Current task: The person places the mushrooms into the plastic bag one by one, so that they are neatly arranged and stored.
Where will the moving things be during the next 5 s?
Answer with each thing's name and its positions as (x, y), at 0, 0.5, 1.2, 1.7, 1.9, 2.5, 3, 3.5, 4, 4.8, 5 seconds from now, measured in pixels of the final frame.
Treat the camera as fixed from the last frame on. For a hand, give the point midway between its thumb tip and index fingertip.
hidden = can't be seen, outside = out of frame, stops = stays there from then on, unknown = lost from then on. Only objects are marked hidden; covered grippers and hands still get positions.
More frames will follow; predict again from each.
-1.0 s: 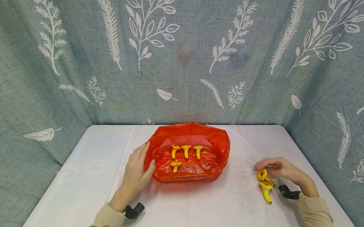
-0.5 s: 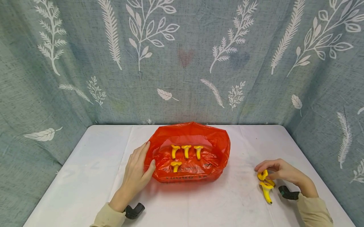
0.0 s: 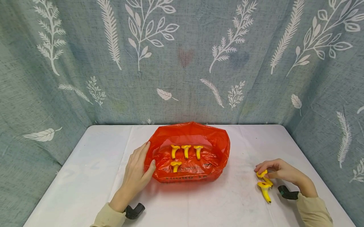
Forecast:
yellow chanterelle mushroom: (264, 177) (262, 175) (261, 173) (260, 170) (258, 169) (252, 165) (247, 160) (243, 158) (242, 155) (236, 148) (234, 147)
right hand: (255, 175) (253, 172) (251, 170) (249, 167) (248, 166) (242, 162) (236, 157) (232, 154) (232, 151) (226, 145) (224, 143)

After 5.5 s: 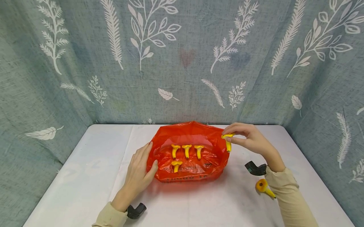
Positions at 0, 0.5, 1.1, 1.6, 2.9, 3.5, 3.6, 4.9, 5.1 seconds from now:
yellow chanterelle mushroom: (228, 141) (216, 136) (204, 136) (195, 141) (188, 163) stops
right hand: (218, 138) (205, 132) (193, 132) (184, 138) (180, 159) (180, 164) (181, 163) (183, 148) (186, 147)

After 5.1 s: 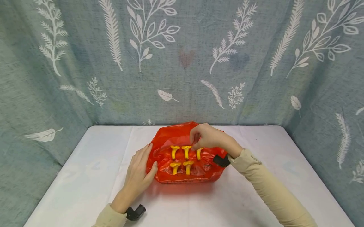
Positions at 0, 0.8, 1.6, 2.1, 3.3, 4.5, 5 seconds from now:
right hand: (185, 148) (199, 144) (224, 142) (240, 152) (253, 185) stops

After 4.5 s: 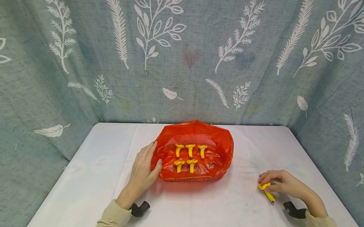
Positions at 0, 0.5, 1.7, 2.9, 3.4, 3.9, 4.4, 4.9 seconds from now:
yellow chanterelle mushroom: (267, 191) (266, 190) (259, 178) (251, 167) (247, 160) (238, 152) (227, 147) (218, 145)
right hand: (256, 186) (254, 185) (248, 173) (243, 162) (239, 156) (230, 148) (219, 142) (208, 142)

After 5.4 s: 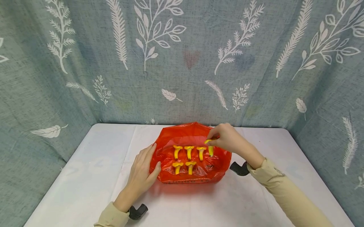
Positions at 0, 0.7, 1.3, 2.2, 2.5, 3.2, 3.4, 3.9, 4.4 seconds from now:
yellow chanterelle mushroom: (210, 147) (205, 152) (203, 164) (203, 169) stops
right hand: (199, 143) (195, 147) (193, 159) (194, 164) (194, 164) (193, 162) (193, 159) (195, 151) (200, 146)

